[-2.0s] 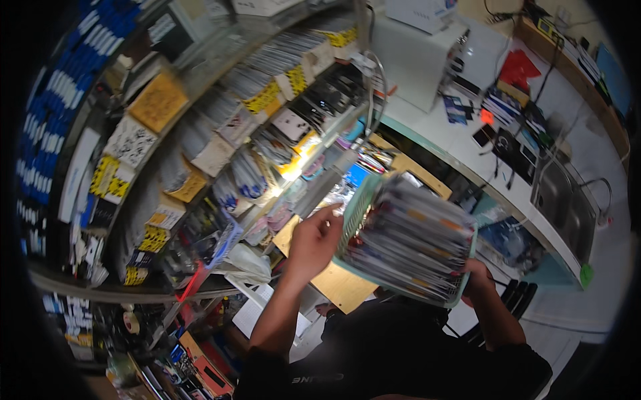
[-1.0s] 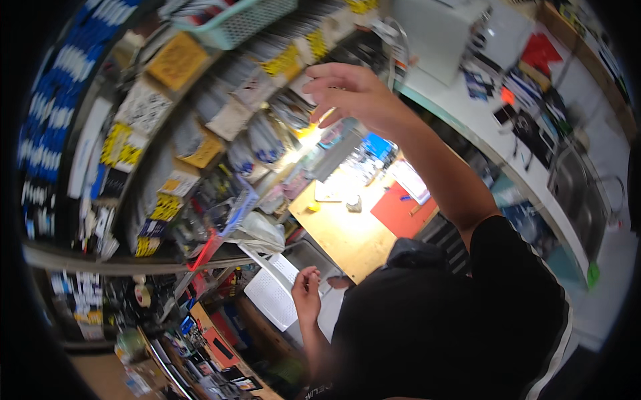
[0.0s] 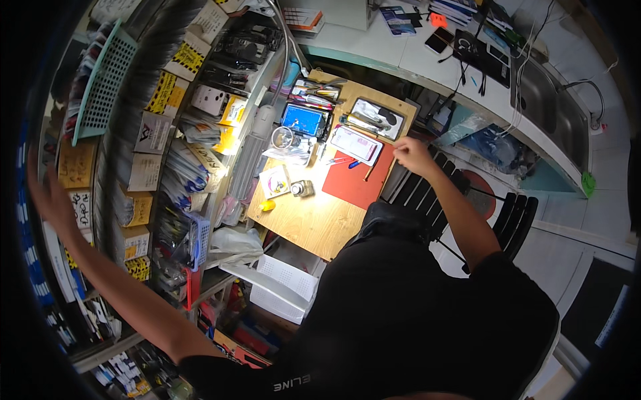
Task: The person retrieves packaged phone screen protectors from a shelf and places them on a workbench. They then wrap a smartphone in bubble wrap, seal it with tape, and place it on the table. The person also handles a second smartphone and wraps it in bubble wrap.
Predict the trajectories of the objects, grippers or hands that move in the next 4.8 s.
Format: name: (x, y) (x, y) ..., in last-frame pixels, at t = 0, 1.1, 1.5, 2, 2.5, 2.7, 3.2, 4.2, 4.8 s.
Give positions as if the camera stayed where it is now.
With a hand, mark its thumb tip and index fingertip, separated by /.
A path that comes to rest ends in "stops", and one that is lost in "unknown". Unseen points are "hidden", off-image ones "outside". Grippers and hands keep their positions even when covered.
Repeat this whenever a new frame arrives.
white and pink screen glass package: (356, 144) (327, 306) (350, 359) (302, 356) (241, 350) (236, 342) (233, 345) (248, 365) (243, 347)
left hand: (50, 163)/(37, 150) (308, 345)/(306, 340) (348, 388)/(351, 387) (348, 378)/(346, 372) (308, 311)/(311, 307) (299, 292)/(302, 289) (301, 299)/(303, 299) (246, 376)/(247, 376) (243, 366)/(243, 367)
right hand: (393, 152)/(394, 147) (328, 307)/(324, 303) (339, 374)/(338, 370) (290, 372)/(287, 369) (235, 359)/(233, 356) (233, 353)/(231, 351) (230, 350)/(232, 348) (241, 368)/(242, 367) (240, 364)/(240, 363)

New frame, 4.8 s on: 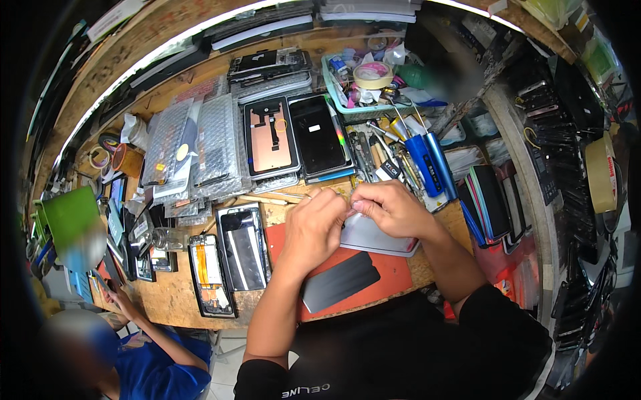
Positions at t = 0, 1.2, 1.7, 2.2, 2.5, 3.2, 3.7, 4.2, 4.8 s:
white and pink screen glass package: (376, 230) (333, 182) (354, 244) (362, 358) hidden hidden hidden hidden hidden
clear screen glass with black border: hidden hidden (381, 167) (389, 202) (367, 215) (340, 226) stops
stack of bubble-wrapped phone screens: (219, 143) (219, 143) (219, 143) (219, 143) (219, 143) (219, 143) (219, 143) (224, 142) (227, 160)
left hand: (347, 214)/(344, 215) (302, 164)/(309, 150) (362, 217)/(371, 208) (384, 339)/(388, 331) (258, 289)/(257, 285) (279, 283)/(274, 277) (286, 340)/(290, 324) (197, 166)/(179, 136) (188, 163)/(174, 135)
right hand: (358, 206)/(359, 204) (361, 203)/(347, 182) (406, 136)/(399, 140) (438, 184)/(431, 179) (406, 220)/(398, 205) (356, 220)/(356, 199) (249, 173)/(211, 144) (244, 154)/(222, 131) (207, 142)/(221, 138)

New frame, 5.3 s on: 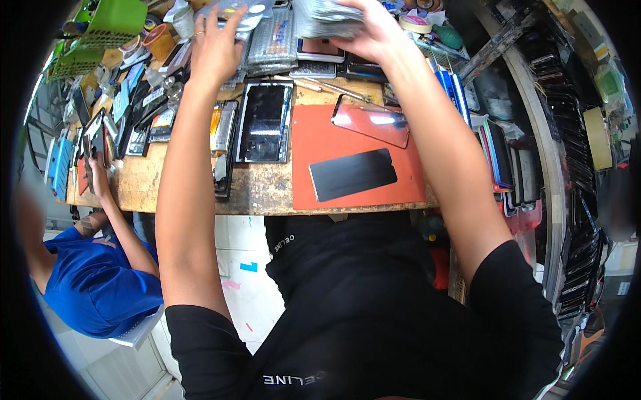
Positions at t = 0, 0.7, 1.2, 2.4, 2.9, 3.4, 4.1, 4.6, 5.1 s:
stack of bubble-wrapped phone screens: (329, 16) (406, 73) (363, 109) (350, 120) (342, 117) (363, 113) (338, 112) (332, 124) (332, 121)
bubble-wrapped phone screen: hidden hidden (437, 109) (418, 119) (407, 115) (441, 108) (472, 98) (468, 89) (481, 88)
bubble-wrapped phone screen: hidden hidden hidden hidden hidden hidden hidden (335, 125) (404, 111)
left hand: (235, 39)/(246, 7) (262, 51)/(293, 23) (364, 138)/(370, 114) (357, 158)/(348, 127) (343, 139)/(343, 120) (373, 158)/(364, 130) (350, 155)/(349, 121) (341, 156)/(347, 124) (358, 155)/(346, 123)
right hand: (336, 1)/(330, 4) (434, 91)/(415, 80) (400, 139)/(394, 102) (407, 95)/(400, 95) (388, 106)/(385, 105) (431, 121)/(418, 118) (429, 128)/(413, 114) (456, 102)/(456, 101) (434, 126)/(425, 116)

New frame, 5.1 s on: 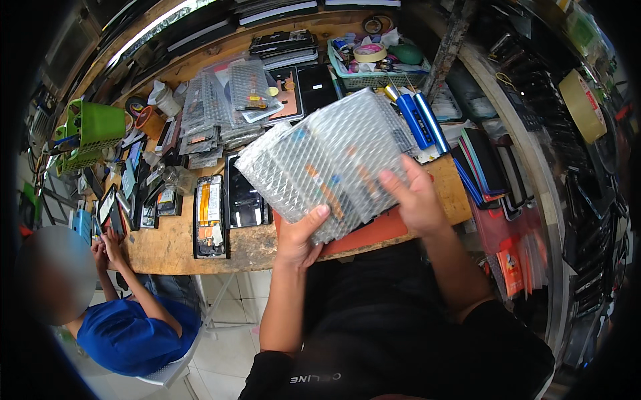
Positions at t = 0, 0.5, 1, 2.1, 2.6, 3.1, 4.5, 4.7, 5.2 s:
stack of bubble-wrapped phone screens: (295, 182) (301, 187) (306, 191) (319, 190) (320, 196) (312, 189) (233, 232) (254, 210) (236, 231)
bubble-wrapped phone screen: (361, 155) (409, 105) hidden hidden hidden hidden hidden hidden hidden
bubble-wrapped phone screen: hidden hidden (408, 125) (364, 150) (355, 157) (380, 155) (385, 125) stops
bubble-wrapped phone screen: hidden hidden hidden hidden hidden hidden hidden (258, 206) (256, 174)
left hand: (323, 208)/(314, 177) (306, 215)/(317, 181) (315, 229)/(324, 186) (322, 212)/(335, 189) (312, 204)/(334, 185) (324, 217)/(333, 188) (255, 250)/(257, 221) (260, 236)/(272, 209) (249, 253)/(251, 226)
right hand: (392, 162)/(384, 152) (419, 113)/(422, 113) (433, 142)/(423, 128) (399, 162)/(384, 148) (389, 165)/(373, 150) (412, 168)/(393, 152) (277, 194)/(277, 180) (304, 211)/(304, 206) (286, 161)/(290, 153)

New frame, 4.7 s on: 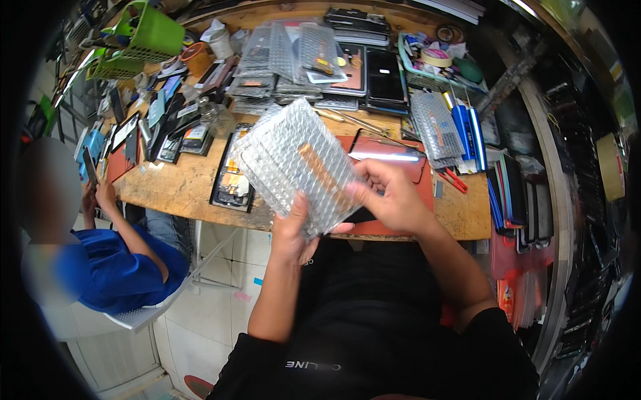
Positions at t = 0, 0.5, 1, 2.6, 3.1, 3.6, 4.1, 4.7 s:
stack of bubble-wrapped phone screens: (297, 168) (270, 186) (293, 166) (280, 175) (301, 129) stops
bubble-wrapped phone screen: (306, 165) (303, 135) hidden (312, 141) hidden hidden hidden hidden
clear plastic bag with dark disc: (324, 59) (324, 59) (324, 59) (324, 59) (324, 59) (324, 59) (335, 54) (349, 49)
bubble wrap sleeve: (317, 49) (317, 49) (317, 49) (317, 49) (317, 49) (317, 49) (321, 43) (405, 130)
phone display with orange flex cable: (317, 51) (317, 51) (317, 51) (317, 51) (317, 51) (317, 51) (320, 45) (405, 134)
left hand: (299, 195)/(314, 173) (281, 210)/(286, 184) (297, 195)/(308, 174) (251, 203)/(293, 172) (262, 199)/(244, 180) (262, 120)/(255, 105) (293, 49)/(275, 29) (327, 31)/(320, 16)
right hand: (351, 182)/(349, 179) (338, 131)/(343, 125) (349, 197)/(343, 191) (337, 207)/(331, 212) (357, 119)/(356, 117) (353, 92)/(352, 89) (311, 65)/(343, 46) (415, 139)/(406, 119)

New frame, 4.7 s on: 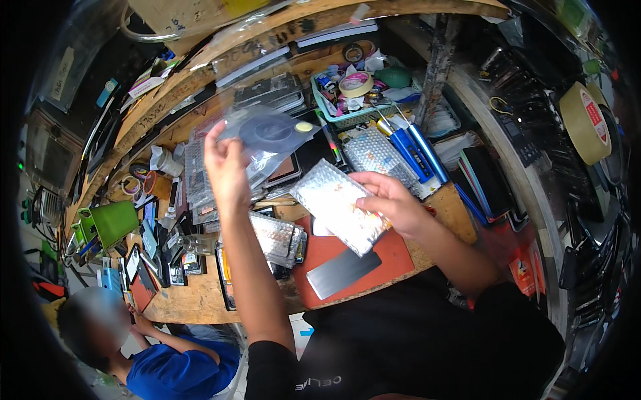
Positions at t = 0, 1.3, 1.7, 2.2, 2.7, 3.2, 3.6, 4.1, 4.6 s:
clear plastic bag with dark disc: (265, 138) (344, 89) stops
bubble wrap sleeve: (340, 207) (284, 214) (285, 226) (250, 236) (184, 261) (279, 269) (278, 265) (284, 266) (301, 277)
phone display with orange flex cable: (343, 209) (289, 216) (290, 227) (287, 250) (301, 245) (288, 242) (288, 245) (289, 245) (309, 252)
left hand: (236, 136)/(225, 122) (302, 243)/(293, 226) (273, 241)/(264, 225) (223, 242)/(238, 205) (168, 267)/(176, 237) (314, 248)/(304, 235) (303, 247)/(294, 233) (305, 243)/(298, 232) (323, 252)/(317, 237)
right hand: (357, 203)/(345, 182) (338, 233)/(332, 226) (342, 243)/(332, 221) (339, 260)/(324, 238) (341, 256)/(334, 254) (336, 260)/(330, 256) (344, 246)/(337, 237) (341, 252)/(337, 245) (343, 256)/(341, 250)

